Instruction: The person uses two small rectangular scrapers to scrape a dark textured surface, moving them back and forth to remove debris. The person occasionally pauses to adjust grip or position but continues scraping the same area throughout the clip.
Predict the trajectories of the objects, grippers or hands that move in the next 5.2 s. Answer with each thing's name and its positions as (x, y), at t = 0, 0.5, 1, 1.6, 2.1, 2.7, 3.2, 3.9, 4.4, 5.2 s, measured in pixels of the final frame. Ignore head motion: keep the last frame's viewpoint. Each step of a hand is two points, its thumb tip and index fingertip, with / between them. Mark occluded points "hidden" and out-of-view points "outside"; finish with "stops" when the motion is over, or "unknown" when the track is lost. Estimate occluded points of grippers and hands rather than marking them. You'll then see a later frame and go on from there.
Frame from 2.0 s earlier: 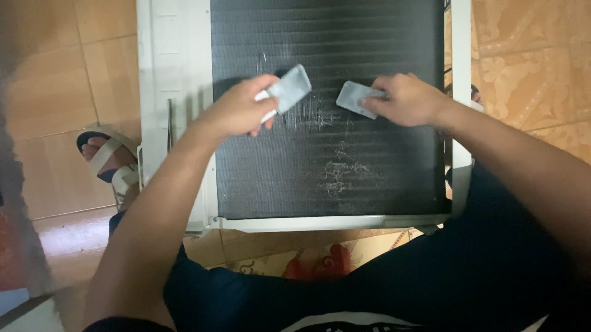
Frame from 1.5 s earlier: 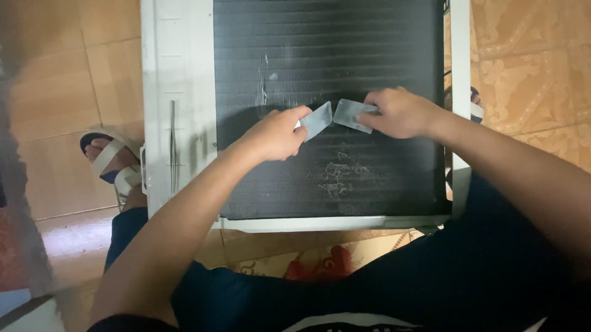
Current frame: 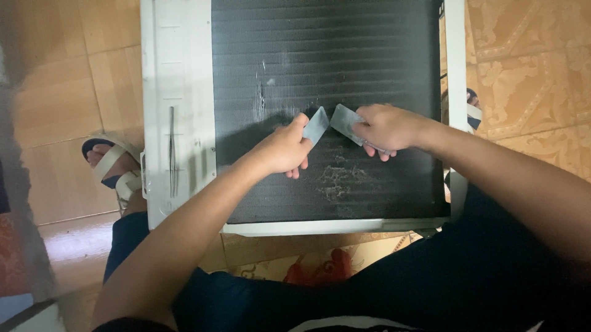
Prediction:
small gray rectangular scraper: (313, 130) (316, 128) (307, 122) (221, 103) (243, 114) (247, 111) (248, 110) (245, 106) (244, 77) (245, 79)
small gray rectangular scraper: (352, 126) (348, 126) (344, 127) (297, 90) (277, 102) (276, 103) (277, 103) (273, 98) (277, 71) (277, 74)
left hand: (306, 142)/(302, 124) (308, 145)/(301, 124) (297, 141)/(291, 119) (222, 130)/(217, 116) (233, 131)/(233, 115) (238, 126)/(236, 111) (238, 126)/(237, 110) (236, 125)/(232, 110) (236, 93)/(240, 91) (236, 94)/(238, 82)
right hand: (358, 126)/(364, 140) (355, 129)/(363, 146) (356, 131)/(358, 141) (312, 99)/(314, 96) (286, 109)/(288, 100) (284, 110)/(289, 94) (286, 108)/(289, 95) (283, 104)/(280, 95) (288, 76)/(283, 77) (286, 80)/(283, 78)

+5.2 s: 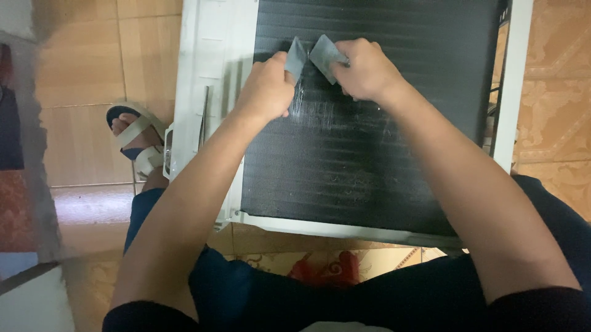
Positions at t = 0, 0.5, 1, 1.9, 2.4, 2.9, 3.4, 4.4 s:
small gray rectangular scraper: (295, 61) (299, 61) (300, 59) (294, 49) (340, 79) (353, 118) (353, 120) (350, 93)
small gray rectangular scraper: (328, 59) (327, 59) (327, 59) (335, 43) (420, 97) (396, 117) (386, 127) (408, 105)
left hand: (284, 75)/(286, 63) (290, 75)/(291, 73) (291, 76)/(292, 70) (283, 65)/(286, 44) (330, 91)/(334, 70) (343, 133)/(341, 114) (343, 136)/(337, 115) (341, 114)/(339, 90)
right hand: (337, 67)/(332, 64) (338, 67)/(330, 56) (337, 66)/(328, 60) (347, 53)/(340, 48) (437, 107)/(431, 89) (404, 128)/(407, 135) (391, 136)/(398, 148) (410, 111)/(415, 126)

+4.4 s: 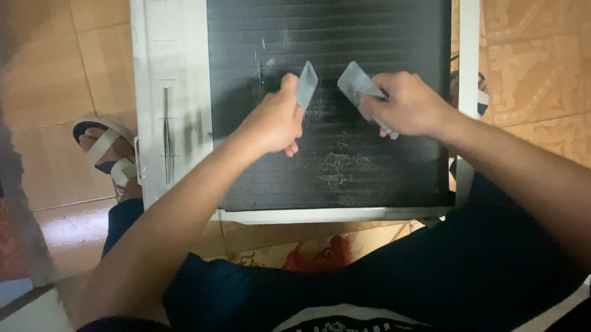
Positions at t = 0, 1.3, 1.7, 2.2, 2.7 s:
small gray rectangular scraper: (305, 89) (323, 110) (324, 110) (323, 109) (328, 112)
small gray rectangular scraper: (365, 95) (356, 110) (355, 110) (352, 112) (348, 112)
left hand: (298, 111)/(294, 86) (316, 130)/(309, 108) (316, 129)/(308, 109) (318, 130)/(309, 112) (325, 132)/(320, 109)
right hand: (367, 101)/(374, 115) (359, 117)/(365, 126) (359, 118)/(365, 128) (358, 119)/(363, 129) (352, 121)/(360, 132)

